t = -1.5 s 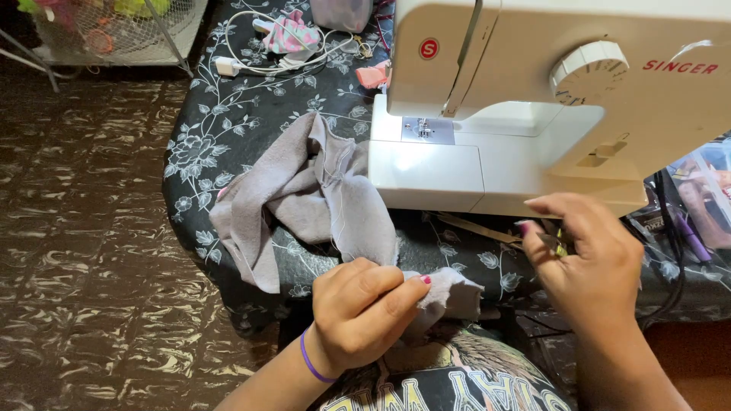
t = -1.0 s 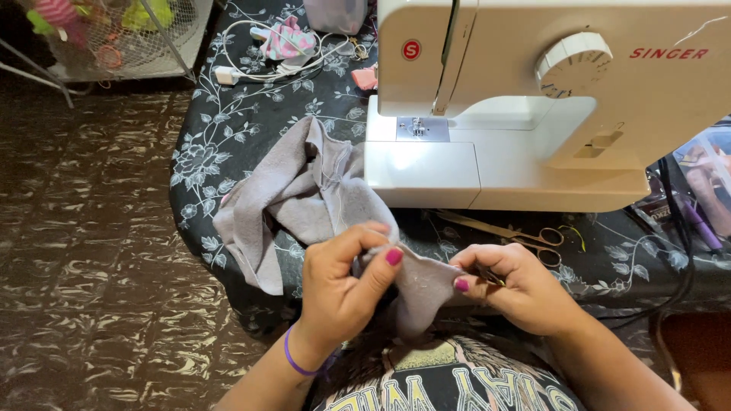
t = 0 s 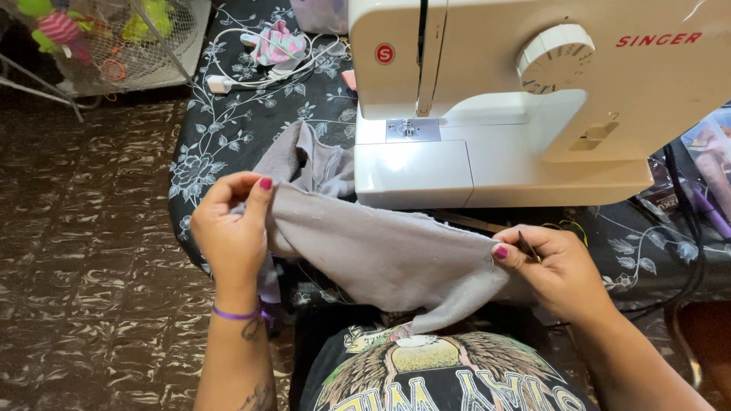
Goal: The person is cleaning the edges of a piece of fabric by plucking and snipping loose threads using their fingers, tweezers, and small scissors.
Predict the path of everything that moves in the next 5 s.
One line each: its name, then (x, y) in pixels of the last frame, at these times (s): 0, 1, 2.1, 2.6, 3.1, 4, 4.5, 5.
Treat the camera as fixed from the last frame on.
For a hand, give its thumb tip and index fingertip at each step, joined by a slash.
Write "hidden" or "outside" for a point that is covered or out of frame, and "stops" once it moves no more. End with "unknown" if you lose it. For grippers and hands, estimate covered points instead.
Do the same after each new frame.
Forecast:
light gray fabric piece: (348, 234) (325, 225) (316, 232) stops
small yellow-handled thread snips: (528, 248) (548, 272) (460, 371) (465, 351) (470, 334) (467, 332) stops
left hand: (266, 180)/(263, 181) (424, 272)/(422, 272) (450, 310)/(443, 267) (440, 304)/(430, 268) (434, 297)/(428, 266) (432, 297)/(432, 276) stops
right hand: (495, 249)/(492, 254) (495, 264)/(503, 259) (456, 331)/(450, 317) (491, 324)/(478, 334) (460, 311)/(455, 340) (458, 297)/(450, 336) (460, 296)/(452, 335) (454, 302)/(458, 342)

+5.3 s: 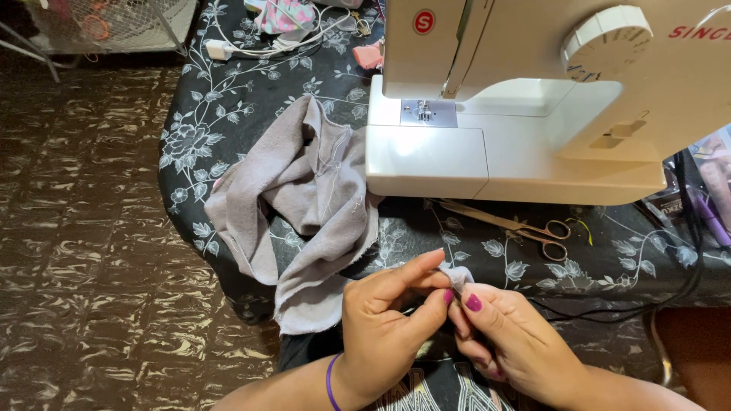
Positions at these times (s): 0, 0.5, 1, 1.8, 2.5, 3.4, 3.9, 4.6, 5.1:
left hand: (443, 290)/(442, 254) (442, 290)/(440, 253) (444, 289)/(440, 253) (442, 290)/(437, 254) (443, 291)/(439, 254) (442, 287)/(434, 247) (443, 287)/(432, 245) (441, 290)/(436, 254) (440, 289)/(426, 245)

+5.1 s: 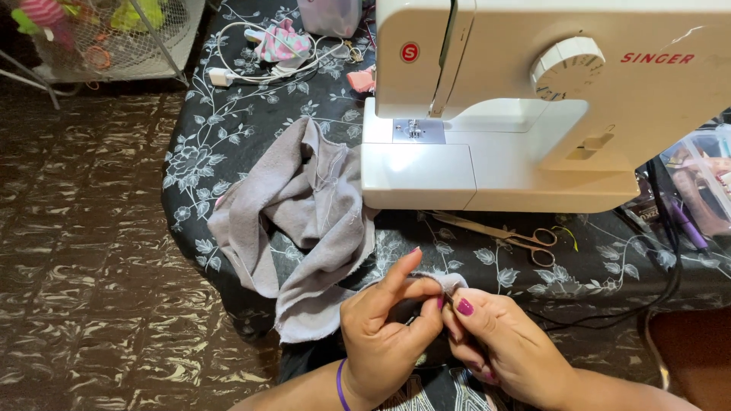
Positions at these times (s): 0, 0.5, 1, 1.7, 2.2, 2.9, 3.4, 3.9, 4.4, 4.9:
left hand: (435, 295)/(420, 253) (434, 296)/(421, 259) (431, 296)/(413, 253) (433, 298)/(416, 259) (431, 299)/(419, 261) (430, 297)/(417, 258) (431, 296)/(417, 260) (427, 300)/(413, 263) (429, 298)/(413, 266) (428, 302)/(418, 275)

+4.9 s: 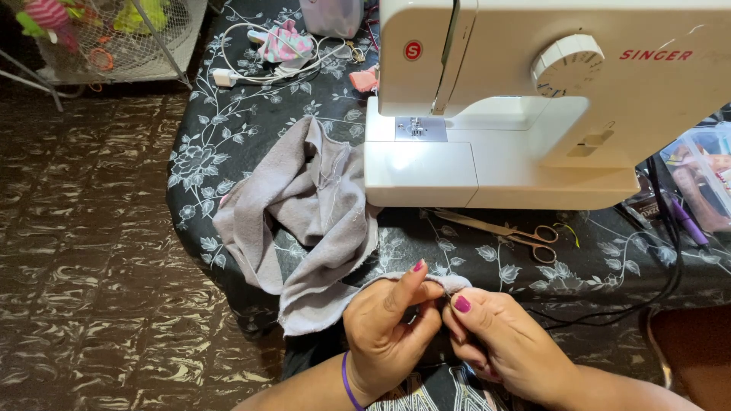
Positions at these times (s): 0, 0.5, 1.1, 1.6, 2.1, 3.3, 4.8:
small yellow-handled thread snips: (466, 328) (468, 323) (466, 322) (466, 324) (480, 306) (501, 293) (498, 309)
left hand: (431, 296)/(421, 269) (428, 292)/(415, 257) (430, 293)/(416, 259) (427, 295)/(416, 259) (442, 301)/(418, 256) (462, 290)/(453, 286) (458, 302)/(453, 306)
right hand: (455, 298)/(462, 340) (461, 294)/(461, 337) (458, 292)/(461, 333) (456, 293)/(462, 336) (442, 313)/(454, 285) (467, 296)/(463, 298) (469, 312)/(462, 315)

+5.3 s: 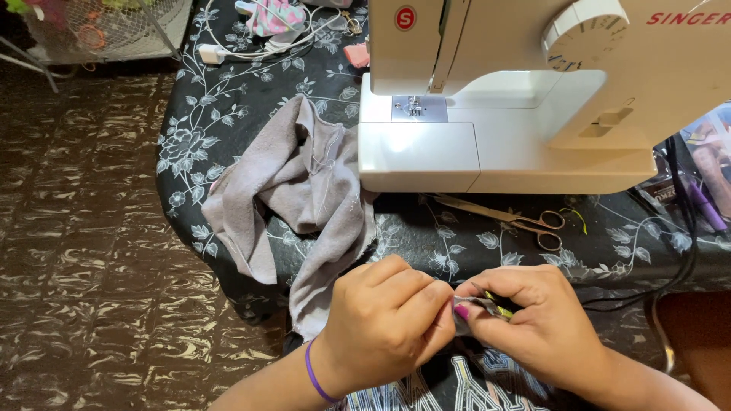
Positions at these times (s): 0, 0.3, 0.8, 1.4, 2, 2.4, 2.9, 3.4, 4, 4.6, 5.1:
small yellow-handled thread snips: (498, 307) (499, 306) (499, 307) (500, 306) (499, 304) (497, 310) (499, 285) (509, 294) (481, 315) (495, 281) (525, 302)
left hand: (451, 291)/(439, 302) (457, 299)/(454, 297) (459, 301)/(456, 296) (447, 292)/(442, 293) (443, 305)/(440, 318) (436, 308)/(420, 325) (452, 322)/(436, 285) (441, 302)/(443, 303) (446, 301)/(450, 304) (443, 300)/(442, 309) (440, 292)/(447, 297)
right hand: (462, 307)/(457, 307) (463, 307)/(457, 306) (462, 309)/(456, 306) (463, 307)/(459, 308) (464, 307)/(459, 307) (461, 313)/(460, 317) (465, 295)/(463, 309) (467, 296)/(459, 272) (461, 313)/(452, 286) (467, 281)/(465, 293) (526, 317)/(489, 261)

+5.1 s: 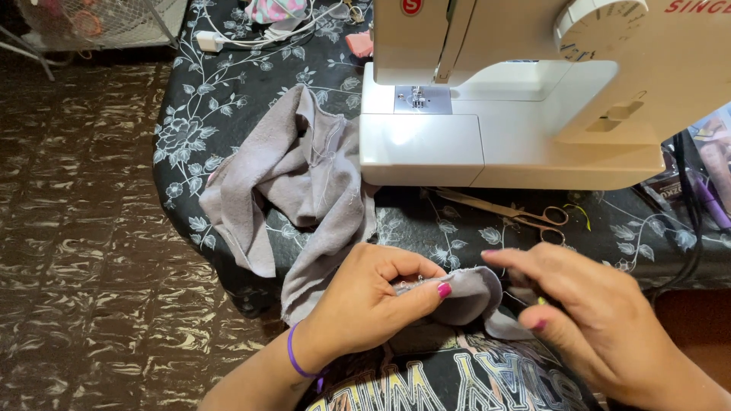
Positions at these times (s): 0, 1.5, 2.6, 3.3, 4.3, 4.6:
small yellow-handled thread snips: (528, 299) (483, 293) (477, 322) (501, 261) (494, 294) (492, 293)
left hand: (441, 288)/(448, 293) (460, 292)/(461, 288) (443, 300)/(447, 309) (450, 280)/(452, 291) (451, 286)/(452, 290) (450, 289)/(451, 290)
right hand: (529, 315)/(491, 258) (483, 300)/(485, 277) (467, 306)/(457, 279) (468, 274)/(463, 289) (502, 310)/(505, 289) (502, 311)/(504, 286)

